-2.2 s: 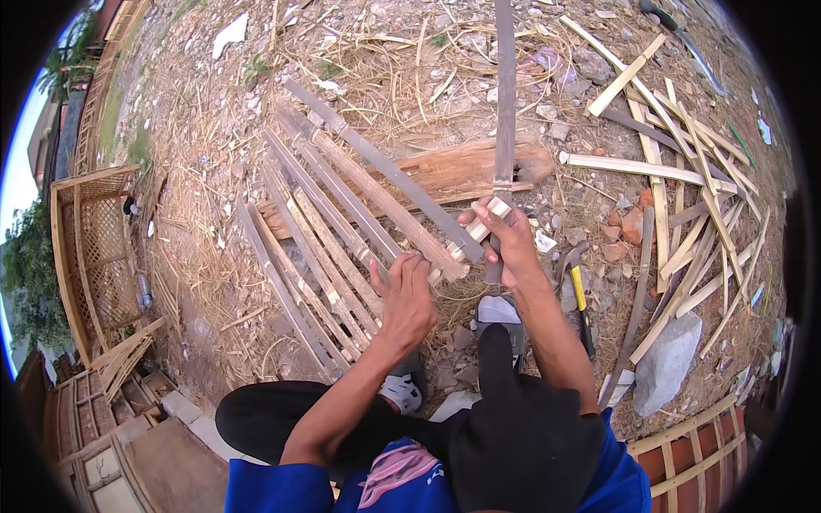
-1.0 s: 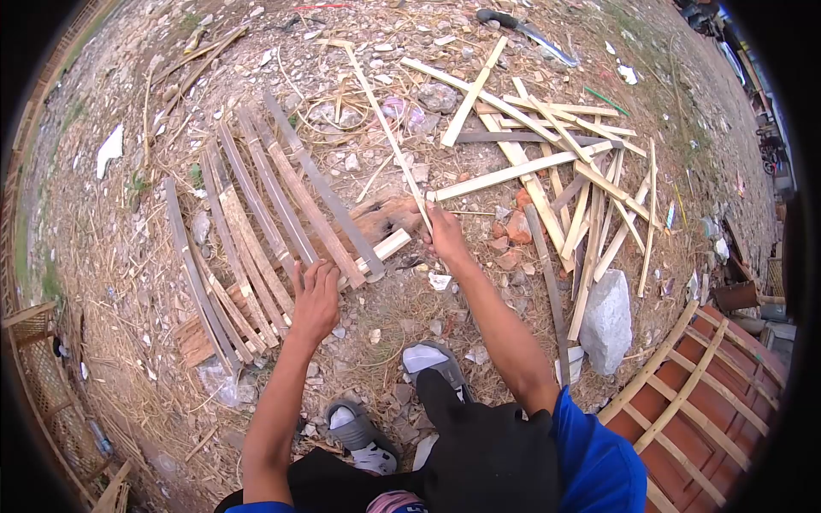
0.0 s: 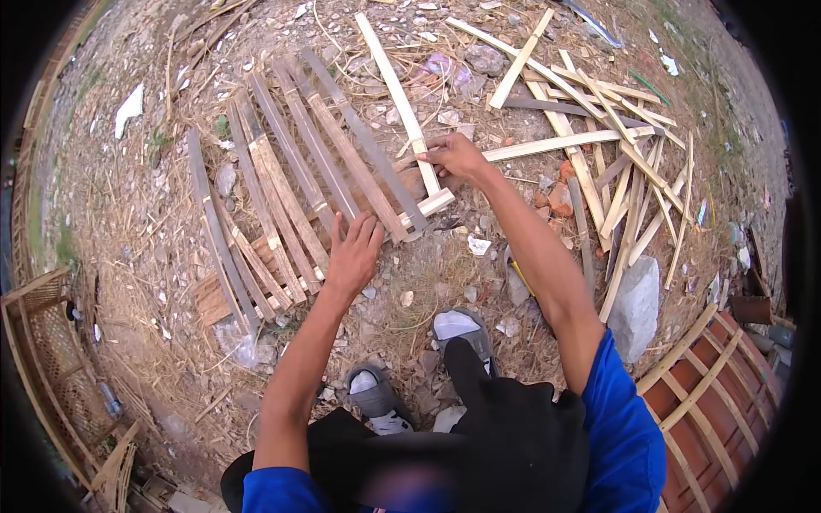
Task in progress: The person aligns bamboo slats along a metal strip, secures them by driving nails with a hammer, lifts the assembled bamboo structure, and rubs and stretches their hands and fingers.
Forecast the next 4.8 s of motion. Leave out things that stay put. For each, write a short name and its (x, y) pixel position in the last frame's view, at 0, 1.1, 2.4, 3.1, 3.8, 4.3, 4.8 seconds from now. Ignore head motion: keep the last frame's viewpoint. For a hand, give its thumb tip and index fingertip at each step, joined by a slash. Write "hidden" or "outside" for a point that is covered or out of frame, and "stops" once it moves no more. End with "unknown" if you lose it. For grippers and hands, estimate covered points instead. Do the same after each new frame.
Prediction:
single bamboo slat: (402, 103) (385, 123) (384, 125) (377, 120) (370, 114) stops
left hand: (371, 245)/(378, 226) (370, 243)/(381, 227) (370, 241)/(377, 224) (365, 247)/(375, 222) (282, 251)/(251, 252) (266, 254)/(242, 253) (266, 256)/(245, 255)
right hand: (418, 157)/(420, 157) (415, 166)/(425, 159) (423, 181)/(433, 162) (425, 184)/(408, 183) (436, 178)/(412, 175) (437, 176)/(413, 172) (437, 185)/(412, 177)

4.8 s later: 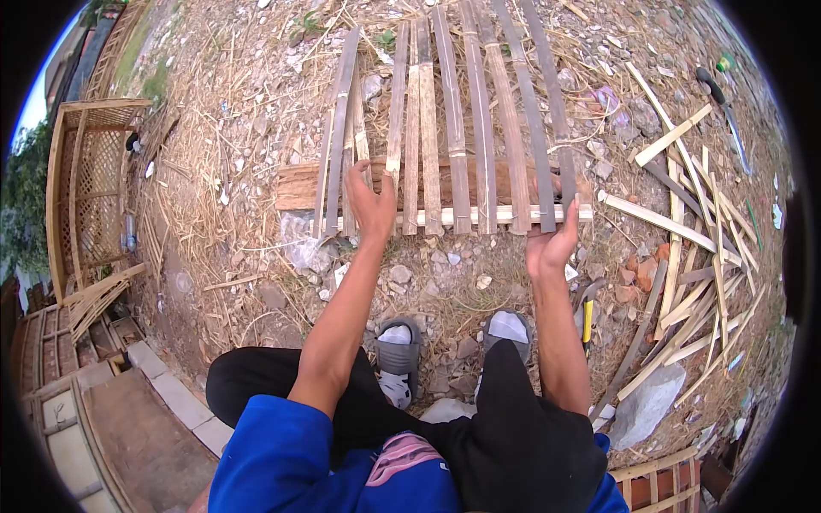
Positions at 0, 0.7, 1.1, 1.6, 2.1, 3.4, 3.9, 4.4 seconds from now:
bamboo slat panel with crosspiece: (436, 135) (441, 139) (443, 146) (388, 167) (352, 192) (303, 206) (387, 202) hidden
single bamboo slat: (557, 105) (557, 110) (559, 115) (513, 108) (508, 101) (507, 71) (636, 29) hidden
left hand: (386, 174)/(365, 162) (394, 191)/(385, 182) (395, 200)/(392, 196) (332, 227)/(328, 224) (300, 275)/(294, 268) (221, 271)/(200, 256) (304, 249)/(290, 234) (618, 110)/(594, 89)
right hand: (578, 200)/(559, 181) (586, 207)/(565, 189) (587, 212)/(567, 195) (555, 220)/(530, 201) (565, 231)/(531, 207) (566, 243)/(530, 215) (714, 295)/(667, 221) unknown

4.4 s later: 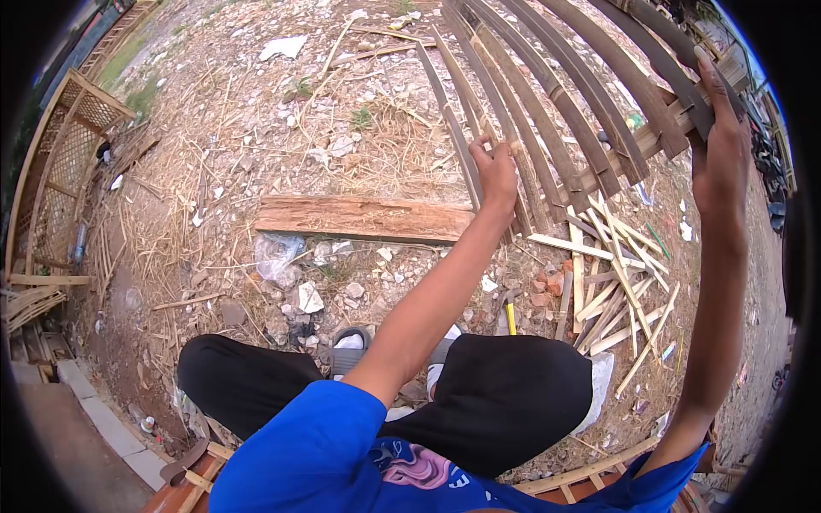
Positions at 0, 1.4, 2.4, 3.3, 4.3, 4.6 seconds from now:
bamboo slat panel with crosspiece: (564, 109) (518, 199) (550, 187) (536, 188) stops
single bamboo slat: (680, 45) (450, 197) (491, 173) (476, 171) stops
left hand: (503, 144)/(493, 139) (454, 246)/(450, 250) (491, 207)/(486, 212) (476, 212)/(471, 213) (484, 221)/(483, 209) (482, 224)/(482, 213)
right hand: (708, 70)/(697, 52) (525, 275)/(528, 277) (546, 224)/(553, 219) (538, 228)/(544, 226) (534, 229)/(543, 236) (535, 229)/(543, 233)

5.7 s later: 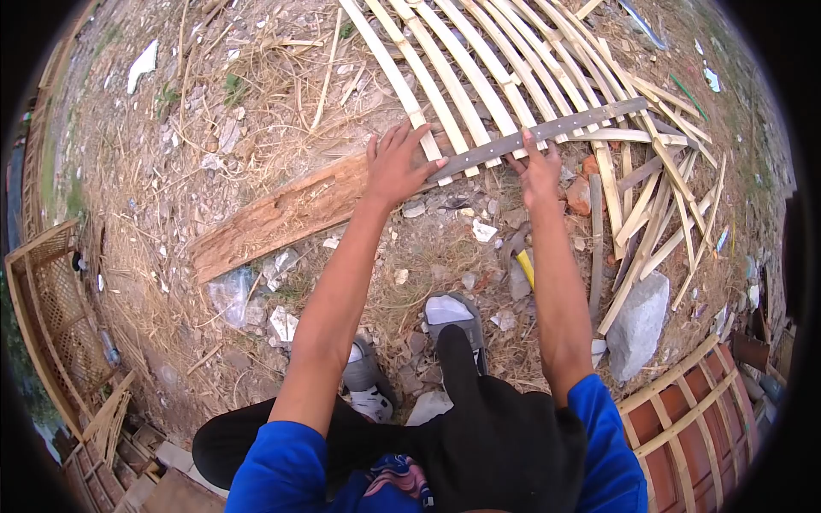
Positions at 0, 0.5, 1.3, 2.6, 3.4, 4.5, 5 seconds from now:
single bamboo slat: (399, 83) (401, 77) (395, 73) (385, 102) stops
left hand: (442, 164)/(425, 126) (443, 175)/(425, 137) (446, 193)/(427, 161) (386, 271)/(375, 258) (240, 312)/(225, 305) (240, 299)/(230, 295) (239, 302)/(231, 298)
right hand: (524, 132)/(539, 133) (525, 133)/(535, 134) (523, 134)/(534, 139) (531, 263)/(533, 252) (476, 304)/(476, 292) (488, 205)/(496, 197) (512, 197)/(521, 189)

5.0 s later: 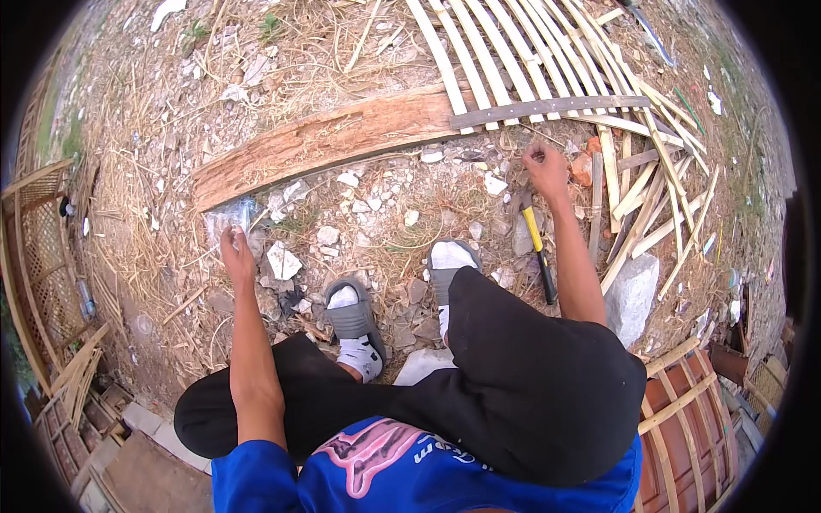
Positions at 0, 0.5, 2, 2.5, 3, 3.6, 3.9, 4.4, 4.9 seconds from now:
right hand: (525, 156)/(533, 151) (500, 161)/(507, 152) (508, 154)/(512, 149) (517, 159)/(527, 156) (508, 165)/(520, 165) (508, 168)/(515, 170) (501, 164)/(515, 173) (520, 171)/(536, 162) (492, 166)/(515, 157)

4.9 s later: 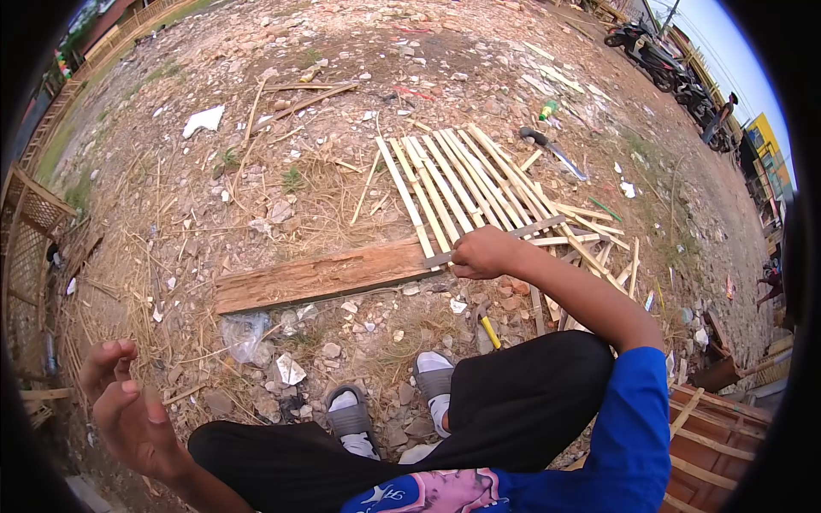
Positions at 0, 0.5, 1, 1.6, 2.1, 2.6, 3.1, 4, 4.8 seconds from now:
left hand: (151, 405)/(128, 380) (339, 462)/(358, 416) (354, 449)/(368, 413) (305, 399)/(316, 365) (294, 390)/(305, 358) (296, 394)/(308, 363) (291, 406)/(300, 376) (315, 404)/(325, 365) (321, 416)/(337, 384)
right hand: (456, 269)/(468, 265) (406, 283)/(417, 276) (276, 263)/(289, 268) (230, 279)/(239, 281) (234, 277)/(242, 278) (237, 277)/(242, 280) (231, 287)/(244, 282) (247, 334)/(244, 332) (253, 331)/(252, 330)

